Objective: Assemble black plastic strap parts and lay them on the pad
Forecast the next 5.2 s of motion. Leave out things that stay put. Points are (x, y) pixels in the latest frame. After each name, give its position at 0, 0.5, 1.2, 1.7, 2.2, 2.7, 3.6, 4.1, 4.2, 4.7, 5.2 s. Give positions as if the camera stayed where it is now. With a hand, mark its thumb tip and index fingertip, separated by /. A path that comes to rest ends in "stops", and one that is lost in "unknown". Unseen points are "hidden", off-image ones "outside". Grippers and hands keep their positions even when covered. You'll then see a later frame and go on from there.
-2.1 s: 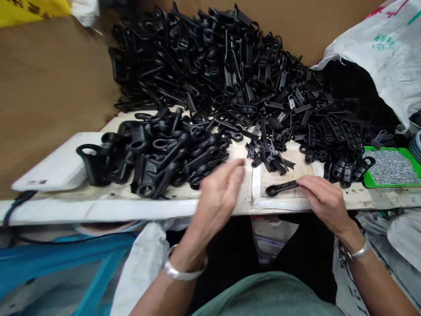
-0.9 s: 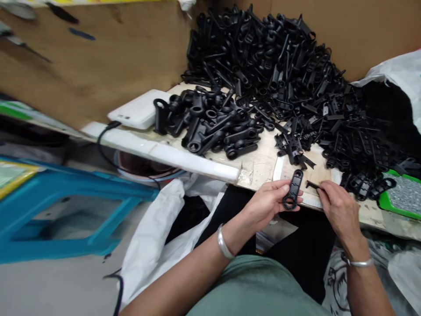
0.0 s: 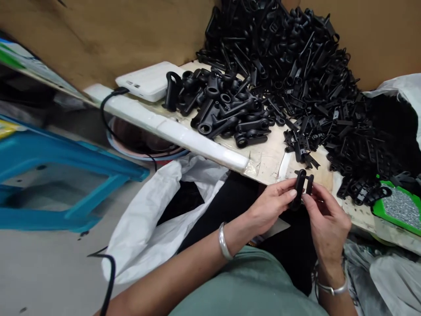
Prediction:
black plastic strap with ring end: (299, 189) (300, 180) (306, 193) (313, 203) (301, 197) (248, 116) (240, 112) stops
black plastic strap with ring end: hidden hidden hidden hidden hidden hidden hidden hidden hidden (337, 178) (326, 174)
small flat black plastic insert: hidden hidden hidden hidden hidden (313, 162) (376, 225) (362, 202) (362, 202) (364, 211) (359, 209)
left hand: (303, 193)/(310, 181) (300, 196)/(307, 180) (302, 203)/(317, 195) (308, 214)/(320, 208) (298, 198)/(303, 203) (249, 122)/(252, 117) (361, 201)/(367, 184) (332, 186)/(337, 185) (331, 186)/(331, 185) (329, 183)/(324, 185) (326, 186)/(322, 187)
right hand: (304, 195)/(309, 185) (304, 195)/(302, 180) (314, 201)/(314, 189) (313, 203)/(305, 200) (299, 196)/(300, 191) (315, 167)/(315, 159) (379, 230)/(377, 223) (359, 199)/(353, 194) (358, 199)/(353, 194) (361, 204)/(357, 202) (362, 211)/(358, 207)

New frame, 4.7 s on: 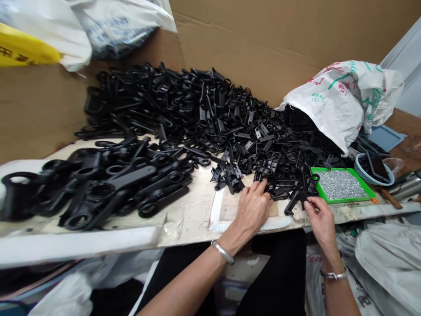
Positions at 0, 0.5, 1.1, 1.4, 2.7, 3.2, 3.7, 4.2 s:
black plastic strap with ring end: (276, 189) (264, 190) (267, 200) (242, 202) (245, 207) (247, 218) (243, 229) (130, 175)
small flat black plastic insert: (312, 206) (306, 208) (284, 204) (258, 213) (247, 207) hidden hidden hidden
left hand: (270, 198)/(269, 201) (268, 203)/(266, 206) (254, 203)/(257, 199) (245, 204)/(251, 195) (247, 222)/(252, 199) (247, 230)/(254, 210) (244, 236)/(252, 230) (124, 185)/(128, 173)
right hand: (306, 202)/(305, 201) (306, 209)/(307, 205) (285, 207)/(282, 200) (257, 219)/(260, 212) (246, 211)/(247, 208) (249, 213)/(248, 204) (244, 224)/(245, 215) (285, 213)/(289, 200)

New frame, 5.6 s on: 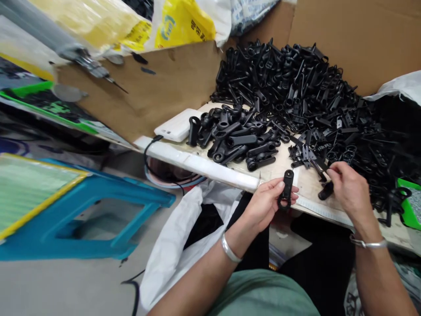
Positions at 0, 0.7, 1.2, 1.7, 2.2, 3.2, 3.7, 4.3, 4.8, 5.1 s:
black plastic strap with ring end: (286, 190) (307, 203) (305, 199) (307, 203) (309, 204) (309, 192) (328, 211) (306, 204) (253, 119) (240, 132)
black plastic strap with ring end: hidden hidden hidden hidden hidden hidden hidden hidden (341, 181) (321, 180)
small flat black plastic insert: (323, 166) (308, 197) hidden hidden hidden hidden hidden hidden hidden hidden
left hand: (291, 182)/(294, 185) (311, 198)/(315, 197) (307, 210)/(314, 199) (310, 211)/(316, 198) (308, 212)/(316, 200) (316, 199)/(315, 202) (316, 221)/(330, 215) (295, 210)/(304, 207) (254, 128)/(254, 122) (316, 182)/(315, 167)
right hand: (328, 170)/(325, 170) (314, 191)/(309, 187) (309, 198)/(302, 185) (314, 200)/(309, 194) (315, 203)/(309, 195) (312, 206)/(310, 203) (314, 215)/(320, 210) (314, 209)/(309, 199) (343, 181)/(337, 180) (323, 180)/(320, 182)

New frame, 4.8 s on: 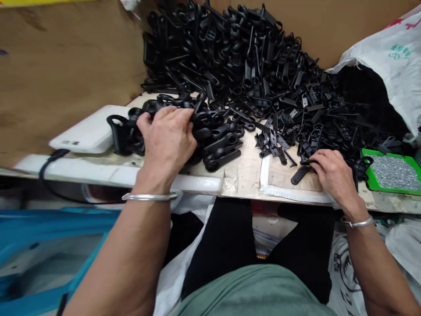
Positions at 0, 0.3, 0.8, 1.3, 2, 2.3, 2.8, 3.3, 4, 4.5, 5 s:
black plastic strap with ring end: (196, 107) (184, 126) stops
black plastic strap with ring end: (310, 162) (287, 167) (264, 175) (280, 187) (279, 180) (277, 178) (282, 178) (288, 184) (280, 187) (273, 177) (298, 189)
small flat black plastic insert: hidden hidden (291, 155) (283, 176) (284, 175) (286, 174) (285, 176) hidden hidden hidden hidden
left hand: (199, 119)/(200, 111) (278, 171)/(278, 154) (261, 165)/(274, 170) (284, 174)/(290, 186) (284, 178)/(291, 177) (282, 176)/(289, 171) (288, 187)/(293, 173) (285, 194)/(294, 182) (285, 191)/(285, 182) (287, 187)/(284, 182) (287, 202)/(298, 197)
right hand: (312, 162)/(307, 162) (288, 167)/(287, 168) (296, 155)/(297, 159) (292, 184)/(281, 179) (288, 186)/(283, 172) (287, 187)/(286, 173) (289, 194)/(282, 177) (290, 181)/(284, 170) (300, 178)/(294, 177) (288, 188)/(290, 183) (284, 195)/(292, 192)

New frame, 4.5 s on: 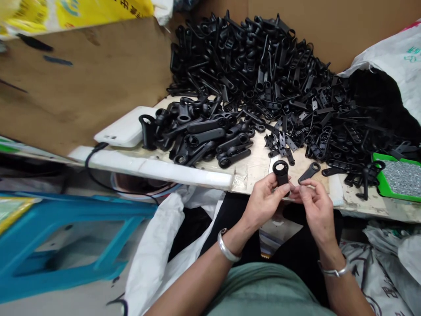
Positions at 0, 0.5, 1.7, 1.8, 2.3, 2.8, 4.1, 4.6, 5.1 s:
black plastic strap with ring end: (282, 176) (304, 189) (212, 130) (206, 126) stops
black plastic strap with ring end: (309, 173) (309, 173) (302, 173) (293, 196) (264, 183) (272, 185) (291, 190) (292, 192) (287, 190)
small flat black plastic insert: hidden hidden hidden hidden (289, 157) (311, 169) (287, 198) (288, 205) (292, 211)
left hand: (294, 186)/(291, 181) (294, 201)/(305, 197) (244, 148)/(249, 132) (276, 188)/(292, 178) (264, 168)/(279, 175) (270, 171)/(285, 177) (289, 181)/(286, 196) (289, 185)/(292, 191) (289, 182)/(292, 199)
right hand: (296, 187)/(297, 183) (291, 193)/(299, 191) (305, 189)/(301, 182) (301, 197)/(293, 192) (289, 163)/(290, 161) (320, 173)/(314, 174) (285, 201)/(285, 197) (289, 209)/(281, 203) (295, 201)/(295, 200)

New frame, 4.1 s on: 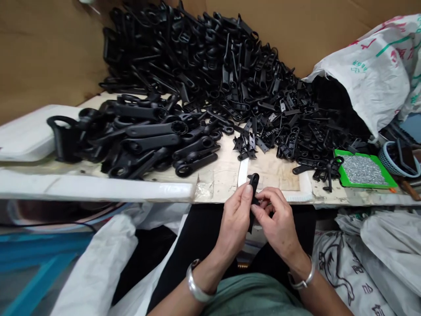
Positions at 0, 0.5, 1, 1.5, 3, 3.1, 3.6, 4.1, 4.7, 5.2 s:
black plastic strap with ring end: (252, 195) (257, 196) (253, 194) (259, 203) (263, 201) (262, 202) (263, 205) (265, 208) (271, 207) (272, 197)
small flat black plastic insert: (257, 202) (256, 209) (260, 215) (264, 197) hidden hidden hidden hidden hidden hidden
left hand: (255, 184)/(255, 200) (257, 188)/(262, 194) (256, 185)/(262, 202) (261, 190)/(270, 210) (267, 208)/(273, 197) (268, 208)/(273, 197) (265, 212)/(274, 201) (272, 213)/(279, 208) (274, 211)/(278, 215) (264, 192)/(269, 189)
right hand: (254, 205)/(254, 202) (256, 214)/(249, 209) (263, 204)/(263, 203) (266, 187)/(263, 178) (269, 196)/(266, 187) (268, 197)/(265, 188) (267, 207)/(261, 200) (272, 208)/(266, 202) (275, 207)/(269, 203) (283, 190)/(280, 187)

